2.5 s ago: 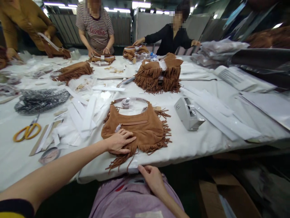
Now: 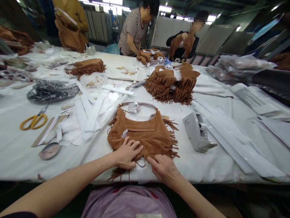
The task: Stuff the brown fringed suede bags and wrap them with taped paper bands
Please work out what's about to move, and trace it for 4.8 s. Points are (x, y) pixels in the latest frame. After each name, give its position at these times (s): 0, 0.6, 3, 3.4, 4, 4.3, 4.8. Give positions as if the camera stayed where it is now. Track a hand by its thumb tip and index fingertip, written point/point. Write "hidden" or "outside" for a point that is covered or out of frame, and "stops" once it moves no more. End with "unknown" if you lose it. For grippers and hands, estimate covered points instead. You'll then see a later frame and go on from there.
white foam strip: hidden hidden (230, 130) (160, 120) (142, 134) (139, 138) (139, 139)
right hand: (153, 163)/(149, 159) (157, 161)/(159, 164) (236, 133)/(238, 133) (174, 124)/(170, 119) (136, 132)/(132, 134) (143, 134)/(140, 135) (162, 136)/(162, 142)

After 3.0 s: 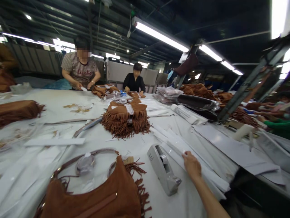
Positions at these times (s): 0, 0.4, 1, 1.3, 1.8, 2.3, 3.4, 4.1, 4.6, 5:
brown fringed suede bag: (95, 197) (95, 197) (95, 197) outside outside (93, 217) outside outside outside outside
white foam strip: (181, 151) (113, 180) outside outside outside outside outside outside outside outside
translucent paper band: hidden hidden hidden hidden hidden hidden hidden (94, 172) (82, 180) outside
right hand: (185, 154)/(187, 153) (129, 184)/(126, 173) outside outside (123, 202)/(123, 212) (108, 212)/(111, 212) (97, 196)/(99, 199) (89, 169)/(92, 171) (83, 179)/(85, 177) outside

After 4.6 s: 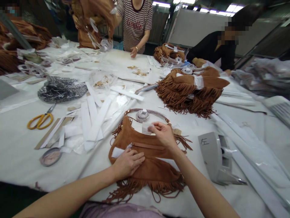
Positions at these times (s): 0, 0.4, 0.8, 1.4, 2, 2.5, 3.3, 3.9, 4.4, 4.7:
translucent paper band: (147, 128) (145, 154) (146, 152) (146, 150) (144, 148) (143, 156) (143, 159) (145, 158) (145, 157) (145, 154)
left hand: (141, 163)/(145, 159) (140, 165)/(143, 162) (139, 164)/(142, 161) (140, 176)/(149, 161) (142, 180)/(146, 167) (136, 184)/(145, 170) (136, 184)/(145, 171) (142, 173)/(141, 168) (140, 167)/(143, 163) (144, 174)/(149, 164)
right hand: (150, 128)/(149, 128) (152, 168)/(146, 166) (151, 170)/(145, 168) (150, 170)/(146, 169) (143, 160)/(141, 149) outside/(139, 212) outside/(137, 210) (146, 159)/(147, 161) (145, 156)/(150, 159) (147, 155)/(150, 159)

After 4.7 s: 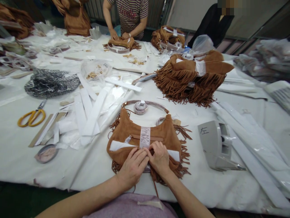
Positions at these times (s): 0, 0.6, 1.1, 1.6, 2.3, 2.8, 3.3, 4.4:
piece of clear tape: hidden hidden hidden hidden (237, 163) (259, 185) (243, 190) (144, 146)
left hand: (145, 165)/(149, 156) (148, 186)/(148, 161) (147, 185)/(147, 162) (147, 184)/(151, 163) (148, 184)/(153, 164) (146, 184)/(151, 164) (147, 185)/(151, 164) (147, 186)/(149, 158)
right hand: (146, 147)/(150, 150) (139, 144)/(136, 135) (129, 151)/(126, 136) (181, 144)/(177, 136) (245, 160)/(237, 164) (266, 188)/(260, 186) (245, 187)/(240, 191) (148, 146)/(147, 147)

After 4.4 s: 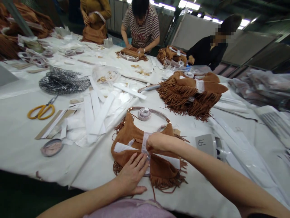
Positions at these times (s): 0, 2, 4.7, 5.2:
white foam strip: (146, 154) (146, 154) (152, 153) (153, 153)
translucent paper band: (146, 150) (148, 153) (154, 156) (154, 152)
left hand: (147, 190)/(150, 162) (135, 173)/(142, 169) (147, 112)/(145, 110) (146, 110)/(143, 109)
right hand: (151, 150)/(149, 151) (135, 148)/(139, 134) unknown

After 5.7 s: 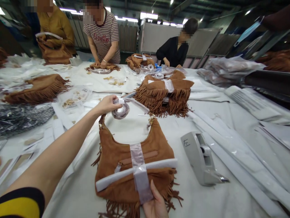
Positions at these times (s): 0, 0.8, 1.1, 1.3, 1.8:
brown fringed suede bag: (135, 167) (188, 96) (180, 88) (177, 84) (176, 83)
white foam strip: (137, 170) (194, 98) (185, 84) (181, 78) (179, 76)
translucent paper band: (140, 171) (196, 100) (184, 89) (178, 83) (178, 81)
left hand: (121, 105)/(119, 103) outside (200, 34)/(194, 28) (177, 85)/(172, 78) (171, 79)/(168, 75)
right hand: (151, 179)/(146, 176) (204, 100)/(202, 96) unknown

